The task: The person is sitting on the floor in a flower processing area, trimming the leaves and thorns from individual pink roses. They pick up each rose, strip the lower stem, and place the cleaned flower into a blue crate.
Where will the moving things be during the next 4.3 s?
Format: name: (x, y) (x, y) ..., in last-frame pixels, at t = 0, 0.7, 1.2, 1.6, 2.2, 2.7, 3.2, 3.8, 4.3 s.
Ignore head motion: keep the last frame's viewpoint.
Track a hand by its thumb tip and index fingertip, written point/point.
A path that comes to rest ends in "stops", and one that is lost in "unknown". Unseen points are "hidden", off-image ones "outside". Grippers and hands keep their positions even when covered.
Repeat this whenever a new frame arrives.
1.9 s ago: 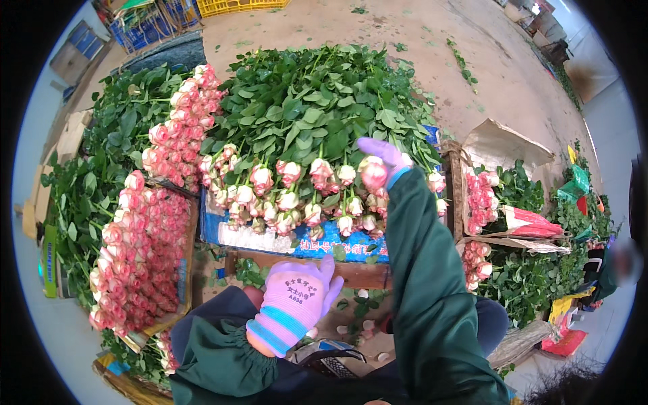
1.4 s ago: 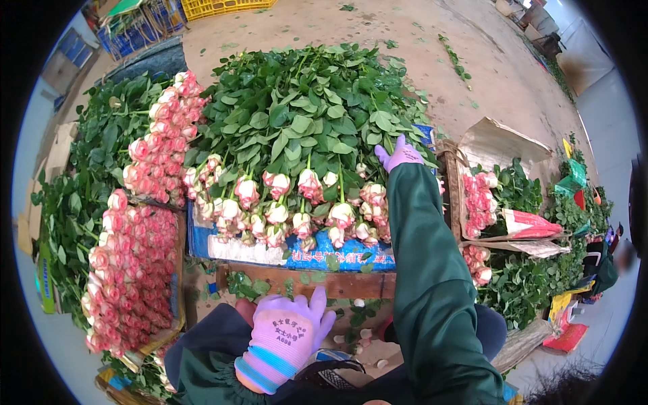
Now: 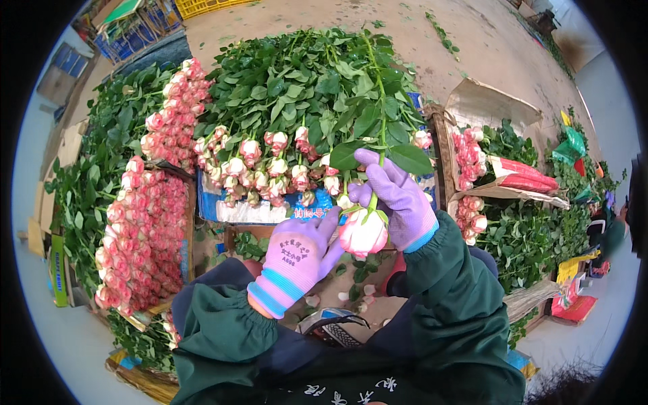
pink and white rose with leafy stem: (383, 142) (390, 153) (368, 152) (311, 180) (306, 247) (313, 252) (282, 242) (131, 353) (150, 337)
left hand: (342, 243)/(332, 208) (391, 222)/(363, 160) (364, 284)/(381, 250) (358, 284)/(368, 255) (346, 290)/(355, 266) (336, 298)/(342, 271) (328, 298)/(322, 277) (171, 363)/(176, 360) (173, 350)/(177, 351)
right hand: (374, 168)/(355, 156) (373, 178)/(355, 156) (378, 214)/(374, 211) (393, 230)/(393, 226) (371, 251)/(373, 251) (341, 263)/(344, 265) (352, 261)/(349, 253) (245, 322)/(227, 311) (358, 272)/(358, 248)

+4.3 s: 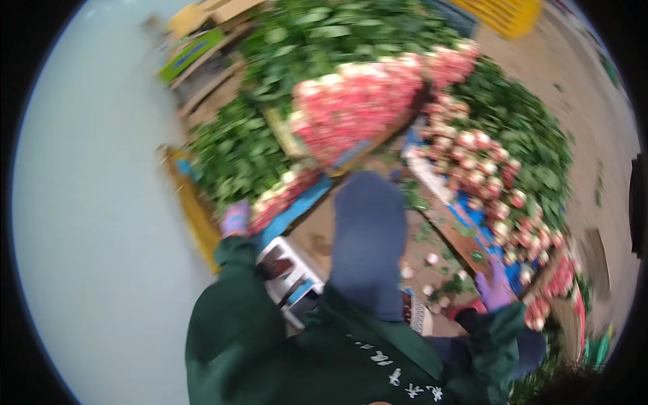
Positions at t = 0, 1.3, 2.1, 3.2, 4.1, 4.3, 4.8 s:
pink and white rose with leafy stem: hidden (556, 190) (572, 221) (565, 225) (475, 200) (448, 224) (432, 228)
left hand: (242, 206)/(241, 210) (508, 211)/(503, 199) (517, 231)/(522, 214) (548, 254)/(564, 222) (483, 276)/(492, 269) (477, 279)/(480, 274) (478, 270)/(481, 266)
right hand: (478, 275)/(488, 259) (556, 202)/(551, 202) (563, 230)/(558, 222) (567, 221)/(559, 216) (502, 278)/(505, 254) (488, 277)/(486, 262) (463, 270)/(460, 265)

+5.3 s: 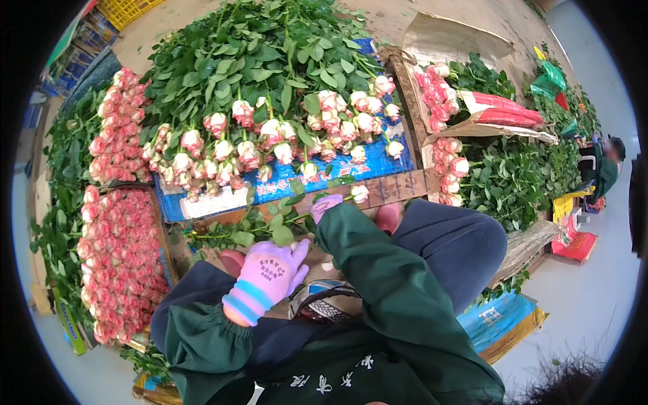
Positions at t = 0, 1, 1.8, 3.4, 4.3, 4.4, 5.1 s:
pink and white rose with leafy stem: (283, 221) (49, 309) hidden hidden hidden hidden hidden
pink and white rose with leafy stem: hidden hidden hidden (311, 115) (264, 162) (262, 165) (277, 219)
left hand: (305, 269)/(303, 245) (82, 307)/(93, 312) (222, 239)/(210, 243) (346, 203)/(289, 120) (336, 267)/(346, 237) (336, 268)/(346, 237) (316, 276)/(332, 251)
right hand: (318, 209)/(313, 205) (197, 296)/(166, 256) (313, 160)/(322, 152) (322, 102)/(291, 104) (370, 195)/(364, 183) (370, 196)/(363, 185) (343, 220)/(336, 209)

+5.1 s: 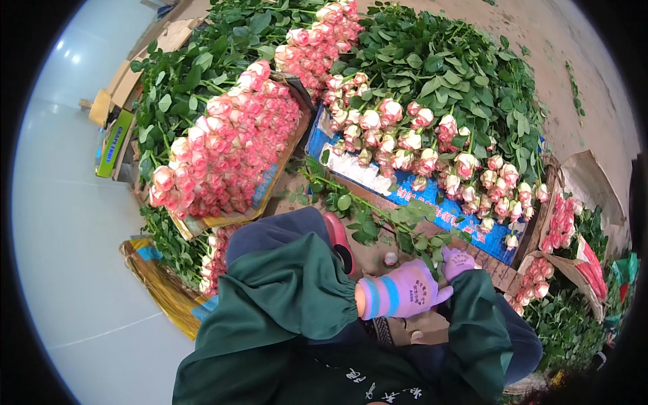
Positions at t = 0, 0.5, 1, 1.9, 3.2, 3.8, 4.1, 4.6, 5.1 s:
pink and white rose with leafy stem: (395, 223) (388, 224) (389, 214) (189, 67) hidden hidden hidden hidden hidden
pink and white rose with leafy stem: hidden hidden hidden hidden (519, 135) (536, 124) (537, 148) (555, 178) (537, 193)
left hand: (422, 297)/(446, 286) (417, 305)/(437, 285) (410, 296)/(416, 278) (233, 73)/(222, 93) (438, 226)/(422, 218) (446, 240)/(430, 232) (450, 242)/(431, 235) (457, 247)/(443, 234) (501, 259)/(520, 193)
right hand: (444, 265)/(444, 252) (425, 249)/(424, 253) (437, 253)/(437, 250) (466, 248)/(473, 212) (505, 151)/(515, 156) (531, 127)/(515, 128) (525, 171)/(505, 169) (535, 204)/(522, 195) (540, 195)/(523, 185)

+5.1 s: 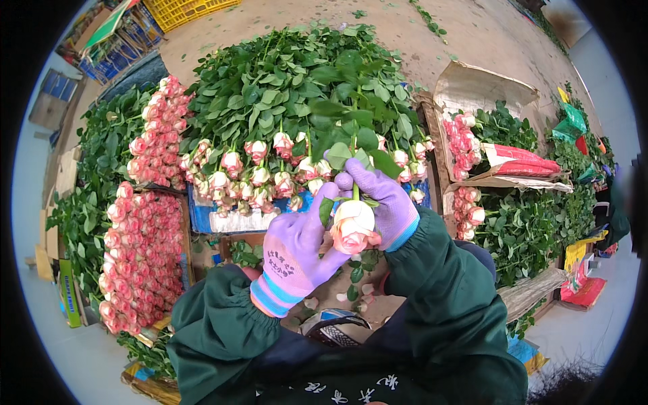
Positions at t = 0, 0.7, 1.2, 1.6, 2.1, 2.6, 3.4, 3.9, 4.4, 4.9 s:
pink and white rose with leafy stem: (354, 162) (342, 148) (301, 203) (302, 249) (295, 256) (306, 244) (74, 181) (76, 219) hidden hidden
left hand: (356, 244)/(324, 179) (356, 281)/(368, 251) (346, 287)/(356, 266) (342, 287)/(352, 269) (337, 296)/(341, 273) (335, 295)/(339, 272) (127, 214)/(127, 206) (104, 204)/(106, 220) (304, 254)/(287, 252) (324, 249)/(310, 247)
right hand: (360, 161)/(337, 164) (360, 213)/(360, 203) (386, 235)/(383, 224) (371, 256)/(368, 248) (346, 260)/(346, 255) (343, 249)/(344, 246) (232, 281)/(209, 231) (342, 272)/(337, 252) (394, 176)/(404, 167) (401, 147)/(412, 142)

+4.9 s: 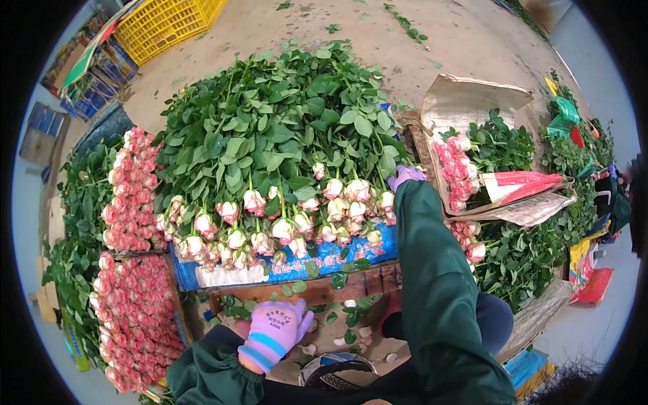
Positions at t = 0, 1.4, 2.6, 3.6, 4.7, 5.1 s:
pink and white rose with leafy stem: (390, 147) (342, 240) (328, 206) (291, 297) (264, 263) (110, 172)
left hand: (310, 314)/(296, 311) (316, 326)/(302, 298) (353, 364)/(368, 334) (332, 357)/(348, 337) (337, 355)/(327, 334) (164, 223)/(167, 217)
right hand: (388, 179)/(400, 171) (341, 249)/(323, 238) (364, 283)/(363, 270) (363, 293)/(361, 287) (340, 313)/(330, 291) (273, 336)/(249, 277)

